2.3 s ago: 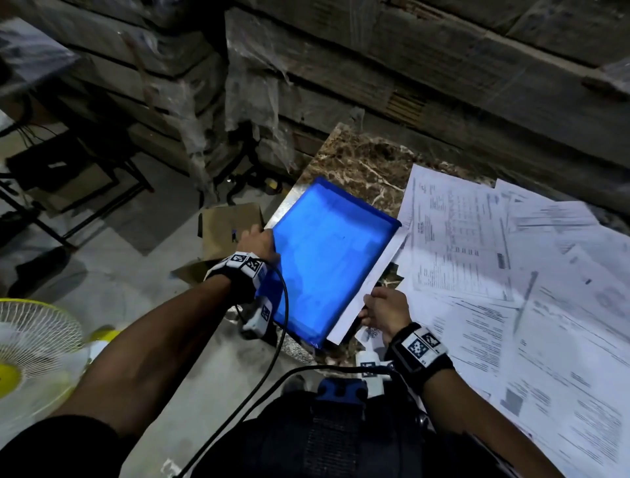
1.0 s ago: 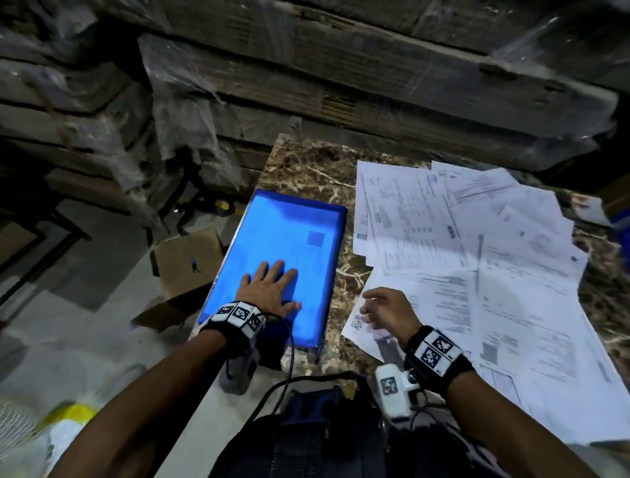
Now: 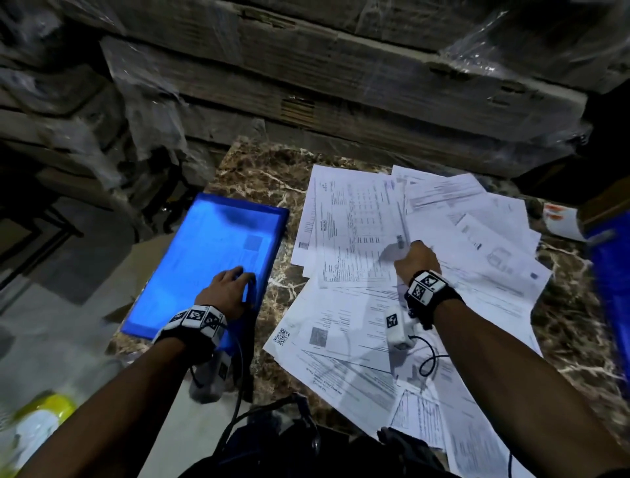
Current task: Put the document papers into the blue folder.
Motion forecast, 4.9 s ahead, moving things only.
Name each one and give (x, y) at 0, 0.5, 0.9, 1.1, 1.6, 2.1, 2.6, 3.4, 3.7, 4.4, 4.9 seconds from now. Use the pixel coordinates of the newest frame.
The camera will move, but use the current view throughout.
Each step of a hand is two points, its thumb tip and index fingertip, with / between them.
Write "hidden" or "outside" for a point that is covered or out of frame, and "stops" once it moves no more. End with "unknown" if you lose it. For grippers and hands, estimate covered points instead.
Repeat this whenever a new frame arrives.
printed form with barcode: (359, 229) (360, 232) (348, 272) (353, 267) (331, 235) (294, 286) (263, 294) (256, 285) (257, 284) (245, 238) (222, 209)
invoice sheet with QR code: (359, 320) (359, 320) (359, 320) (359, 320) (359, 320) (359, 320) (368, 293) (380, 284) (390, 270) (289, 306) (287, 273)
left hand: (250, 305)/(252, 275) (304, 255)/(310, 225) (347, 223)/(356, 222) (335, 217)/(331, 222) (281, 216)/(278, 229) (246, 290)/(251, 284) (220, 306)/(221, 302) (209, 299)/(212, 293) (210, 288)/(214, 289) (233, 293)/(234, 287) (227, 267)/(228, 263)
right hand: (399, 262)/(406, 256) (411, 259)/(406, 257) (398, 271)/(395, 271) (402, 272)/(413, 252) (360, 276)/(365, 272) (346, 300)/(344, 300) (395, 304)/(423, 295) (425, 299)/(429, 311) (435, 293)/(430, 295) (341, 313)/(336, 318) (352, 316)/(361, 319)

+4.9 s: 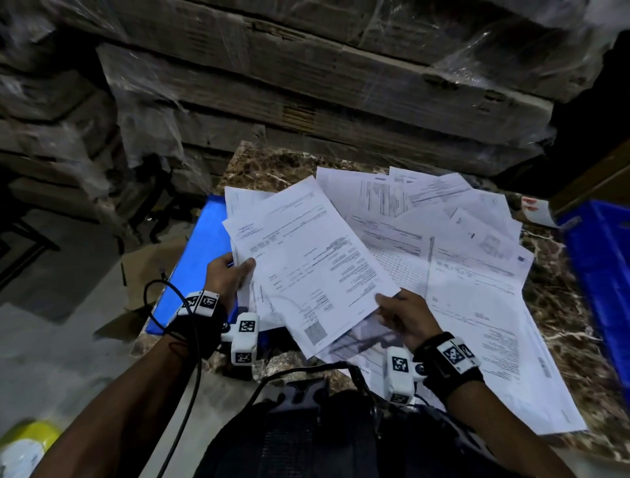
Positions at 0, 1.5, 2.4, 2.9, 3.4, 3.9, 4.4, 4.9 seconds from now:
invoice sheet with QR code: (310, 264) (273, 308) (268, 274) (282, 280) (274, 284) (272, 290) (272, 289) (264, 255)
sheet with printed grid table: (402, 271) (402, 271) (402, 271) (387, 299) (379, 306) (379, 317) (415, 286) (377, 264)
left hand: (253, 262)/(252, 258) (241, 299)/(232, 293) (224, 280)/(231, 282) (238, 284)/(243, 282) (235, 279)/(240, 279) (236, 280)/(240, 280) (234, 279)/(232, 283) (313, 278)/(311, 272)
right hand: (375, 300)/(383, 301) (316, 264)/(314, 261) (405, 289)/(412, 278) (414, 313)/(438, 310) (410, 322)/(446, 315) (426, 328)/(429, 332) (458, 304)/(456, 304) (410, 291)/(406, 290)

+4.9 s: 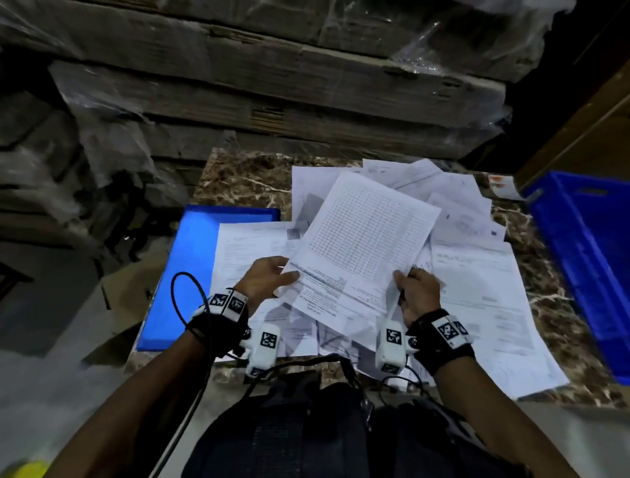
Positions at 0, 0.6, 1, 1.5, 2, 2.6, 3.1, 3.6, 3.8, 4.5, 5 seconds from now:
sheet with printed grid table: (359, 251) (323, 294) (308, 274) (285, 285) (267, 287) (304, 233) (372, 205) (394, 214) (389, 221) (400, 217) (392, 212)
left hand: (300, 273)/(297, 268) (288, 274)/(290, 273) (235, 262)/(219, 260) (219, 279)/(204, 286) (232, 289)/(225, 282) (259, 249)/(262, 237) (315, 228)/(314, 225) (326, 236)/(325, 227) (323, 236)/(319, 222) (324, 234)/(327, 217) (320, 219)/(322, 222)
right hand: (394, 275)/(391, 275) (328, 265)/(306, 235) (336, 236)/(332, 240) (344, 266)/(345, 266) (312, 280)/(311, 282) (336, 257)/(338, 246) (404, 238)/(404, 232) (425, 246)/(428, 257) (419, 253)/(416, 256) (427, 254)/(424, 248) (426, 239)/(428, 253)

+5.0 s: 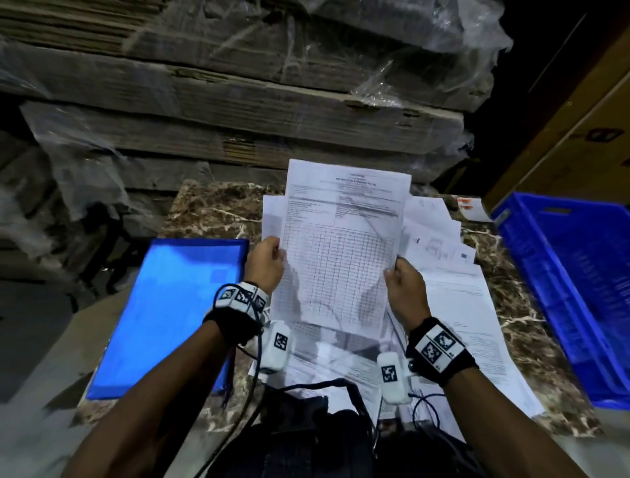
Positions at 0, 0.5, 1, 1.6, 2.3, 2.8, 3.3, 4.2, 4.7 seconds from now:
sheet with printed grid table: (340, 246) (325, 315) (325, 319) (326, 313) (324, 306) (280, 320) (276, 312) (277, 324) (270, 319)
left hand: (281, 251)/(283, 254) (276, 308)/(276, 308) (280, 309)/(276, 310) (239, 315)/(221, 300) (219, 310)/(215, 304) (188, 317)/(195, 309) (207, 348)/(206, 323) (192, 354)/(202, 332) (186, 364)/(199, 322)
right hand: (388, 268)/(390, 282) (371, 323)/(369, 329) (371, 329)/(371, 338) (372, 322)/(367, 325) (369, 310)/(364, 315) (321, 311)/(316, 318) (323, 314)/(318, 319) (314, 335)/(310, 327) (302, 333)/(302, 329)

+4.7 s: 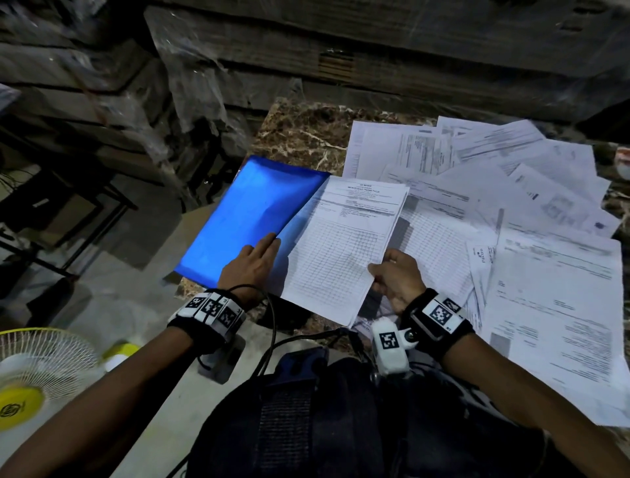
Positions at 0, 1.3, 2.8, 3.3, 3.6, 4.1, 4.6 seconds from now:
sheet with printed grid table: (340, 248) (312, 249) hidden hidden hidden hidden hidden
sheet with printed grid table: (438, 251) (438, 251) (438, 251) (438, 251) (401, 269) (395, 270) (388, 241)
left hand: (260, 271)/(275, 237) (209, 243)/(203, 238) (275, 262)/(266, 233) (334, 249)/(331, 246) (356, 250)/(352, 244) (354, 245)/(352, 239) (343, 235)/(342, 234)
right hand: (370, 269)/(371, 266) (323, 263)/(318, 263) (338, 266)/(331, 260) (434, 303)/(462, 298) (444, 300)/(469, 292) (443, 287)/(444, 291) (441, 253)/(442, 250)

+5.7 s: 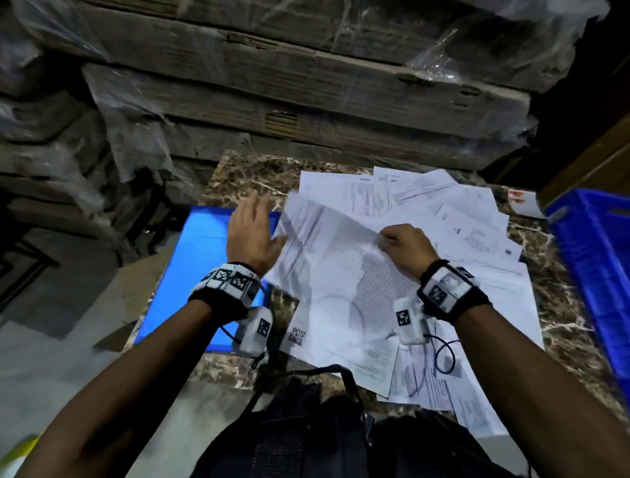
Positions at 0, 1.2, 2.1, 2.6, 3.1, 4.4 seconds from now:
sheet with printed grid table: (340, 266) (244, 273) (219, 278) (223, 280) (233, 270) (213, 260)
invoice sheet with QR code: (340, 345) (356, 305) (362, 304) (365, 294) (313, 318) (280, 313)
left hand: (283, 235)/(264, 198) (213, 288)/(213, 290) (197, 289)/(198, 293) (199, 285)/(202, 286) (212, 284)/(219, 285) (213, 310)/(205, 310)
right hand: (383, 242)/(386, 253) (378, 313)/(412, 313) (401, 311)/(405, 316) (415, 301)/(408, 305) (361, 280)/(357, 279) (334, 294)/(342, 274)

